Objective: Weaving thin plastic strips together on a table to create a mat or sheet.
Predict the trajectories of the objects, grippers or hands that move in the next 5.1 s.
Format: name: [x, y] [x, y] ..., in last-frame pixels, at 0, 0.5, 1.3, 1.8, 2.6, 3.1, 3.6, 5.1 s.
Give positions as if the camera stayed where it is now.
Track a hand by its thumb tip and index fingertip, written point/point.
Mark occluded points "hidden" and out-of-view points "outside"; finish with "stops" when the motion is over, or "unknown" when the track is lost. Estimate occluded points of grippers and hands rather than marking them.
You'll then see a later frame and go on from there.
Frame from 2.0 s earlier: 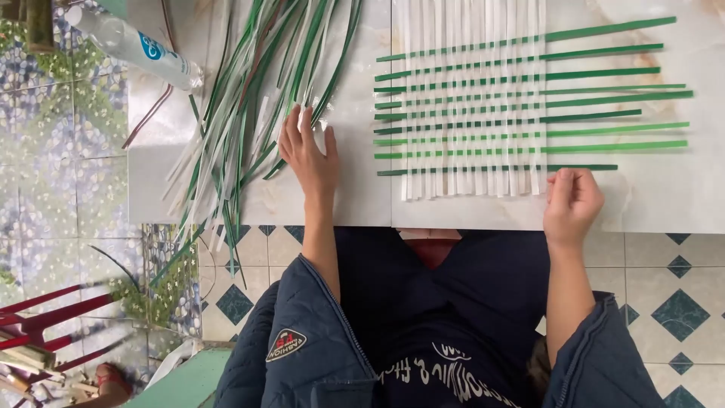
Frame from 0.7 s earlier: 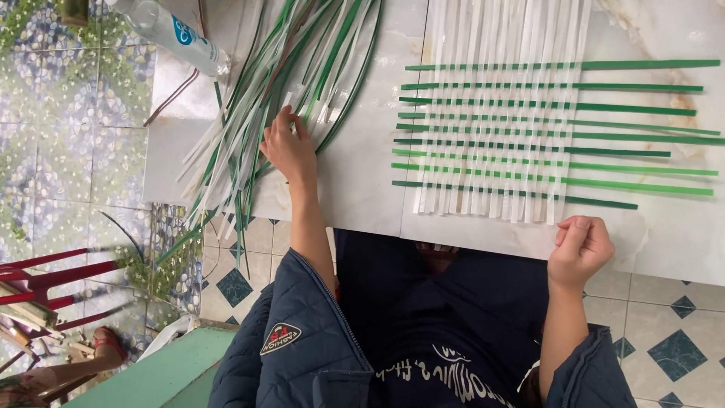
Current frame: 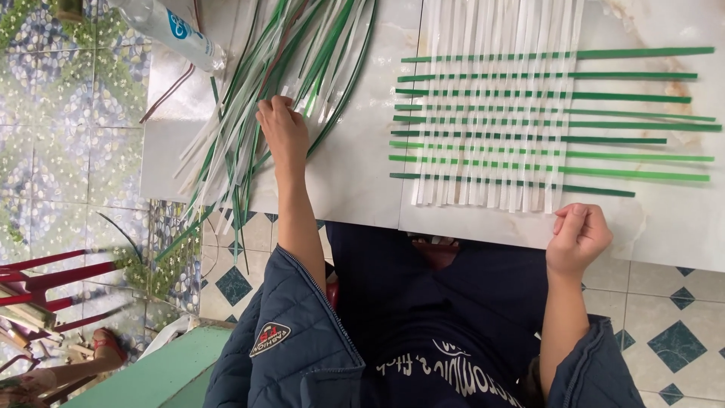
dark green plastic strip: hidden hidden [233, 190] [235, 190] [278, 154] [313, 125] stops
left hand: [285, 116]/[290, 107] [290, 92]/[294, 89] [273, 176]/[271, 155] [276, 163]/[278, 154] [334, 71]/[344, 60] [305, 69]/[312, 55] [295, 78]/[298, 68] [290, 53]/[296, 58]
right hand: [582, 205]/[560, 218] [578, 205]/[557, 218] [575, 204]/[554, 217] [572, 203]/[553, 216] [567, 202]/[550, 215] stops

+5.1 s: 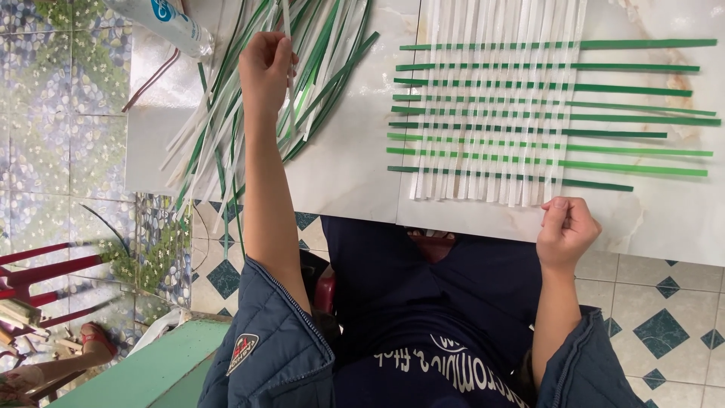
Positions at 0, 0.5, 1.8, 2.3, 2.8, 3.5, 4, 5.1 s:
translucent white plastic strip: [287, 23] [344, 69] stops
left hand: [285, 40]/[291, 45] [284, 70]/[290, 64] [286, 79]/[290, 81] [290, 74]/[289, 72] [280, 78]/[284, 73] [289, 84]/[289, 85] [276, 92]/[286, 88] [303, 167]/[307, 157]

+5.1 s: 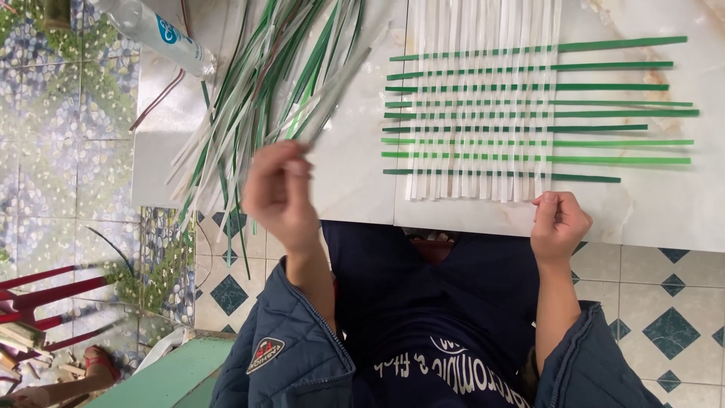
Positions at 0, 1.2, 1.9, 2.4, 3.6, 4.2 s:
translucent white plastic strip: [346, 77] [497, 91] [598, 96] [565, 93] stops
left hand: [295, 155]/[299, 146] [529, 241]/[542, 227] [525, 252]/[537, 245] [524, 255]/[536, 249] [572, 113]/[575, 69] [575, 103]/[563, 57]
right hand: [554, 191]/[537, 208] [563, 199]/[533, 211] [576, 188]/[563, 197] [572, 182]/[569, 176] [557, 182]/[561, 184] [555, 182]/[559, 183]

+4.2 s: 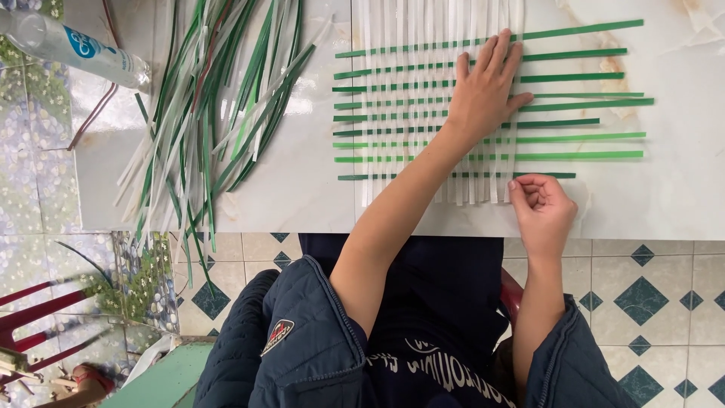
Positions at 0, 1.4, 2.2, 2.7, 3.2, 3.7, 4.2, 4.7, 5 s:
translucent white plastic strip: [515, 88] [537, 88] [563, 219] [631, 250] [602, 237] [607, 232] [611, 235] [615, 232] [616, 243]
left hand: [533, 93]/[517, 44] [544, 93]/[527, 38] [558, 183]/[604, 175] [494, 134]/[509, 119] [506, 166]/[529, 149] [511, 169]/[529, 152] [512, 172]/[531, 154] [518, 174]/[527, 160] [521, 173]/[519, 172]
right hand: [512, 182]/[517, 183] [532, 194]/[540, 183] [583, 248]/[598, 214] [636, 246]/[629, 260] [596, 230]/[591, 236] [600, 223]/[584, 220] [591, 215]/[586, 220] [599, 218]/[588, 211] [591, 225]/[585, 228]

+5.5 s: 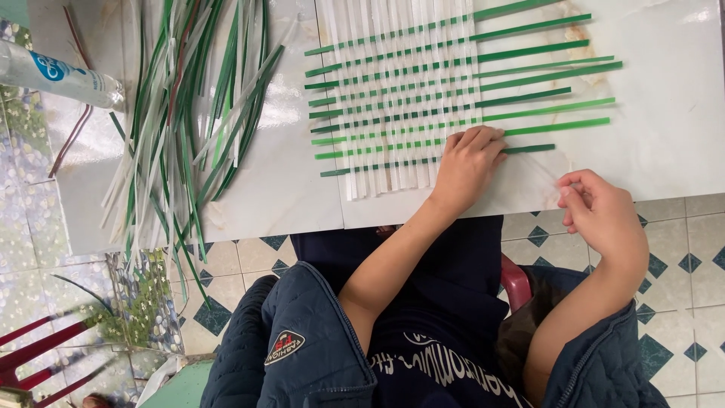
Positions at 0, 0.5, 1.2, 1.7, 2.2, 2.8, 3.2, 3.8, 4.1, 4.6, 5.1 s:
translucent white plastic strip: [583, 206] [583, 200] [558, 193] [547, 188] [547, 184] [547, 180] [538, 176] [549, 189] [549, 188] [545, 185] [542, 183]
left hand: [501, 154]/[503, 146] [502, 151]/[502, 148] [485, 124]/[497, 109] [486, 121]/[509, 95] [501, 121]/[503, 107] [500, 123]/[502, 106] [503, 124]/[503, 98] [477, 89]/[494, 83] [467, 92]/[493, 90] [470, 91]/[497, 82] [481, 88]/[498, 83]
right hand: [572, 192]/[557, 190] [572, 185]/[559, 184] [544, 180]/[546, 171] [536, 172]/[540, 172] [541, 169]/[543, 168] [542, 166]/[545, 166] [529, 160]/[535, 160] [550, 187]/[544, 189] [549, 188]/[544, 191] [545, 186]/[541, 190] [542, 184]/[538, 188]

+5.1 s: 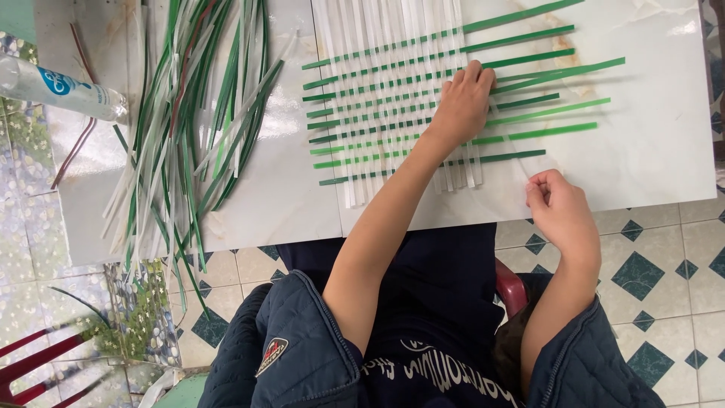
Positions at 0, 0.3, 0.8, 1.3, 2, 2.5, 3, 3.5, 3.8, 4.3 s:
translucent white plastic strip: [532, 186] [535, 186] [531, 182] [528, 179] [525, 177] [525, 175] [520, 174] [514, 168] [512, 168] [523, 175]
left hand: [472, 96]/[487, 91] [477, 95]/[488, 92] [484, 91]/[489, 90] [477, 94]/[489, 90] [472, 95]/[493, 84] [474, 93]/[492, 83] [481, 99]/[494, 76] [485, 101]/[494, 71] [480, 96]/[495, 72] [456, 74]/[479, 64]
right hand: [532, 186]/[528, 191] [537, 187]/[532, 194] [531, 184]/[527, 192] [527, 180]/[522, 186] [525, 178]/[522, 186] [524, 179]/[520, 185] [518, 176]/[516, 184] [516, 170]/[515, 172] [508, 173]/[515, 172] [522, 191]/[525, 185]

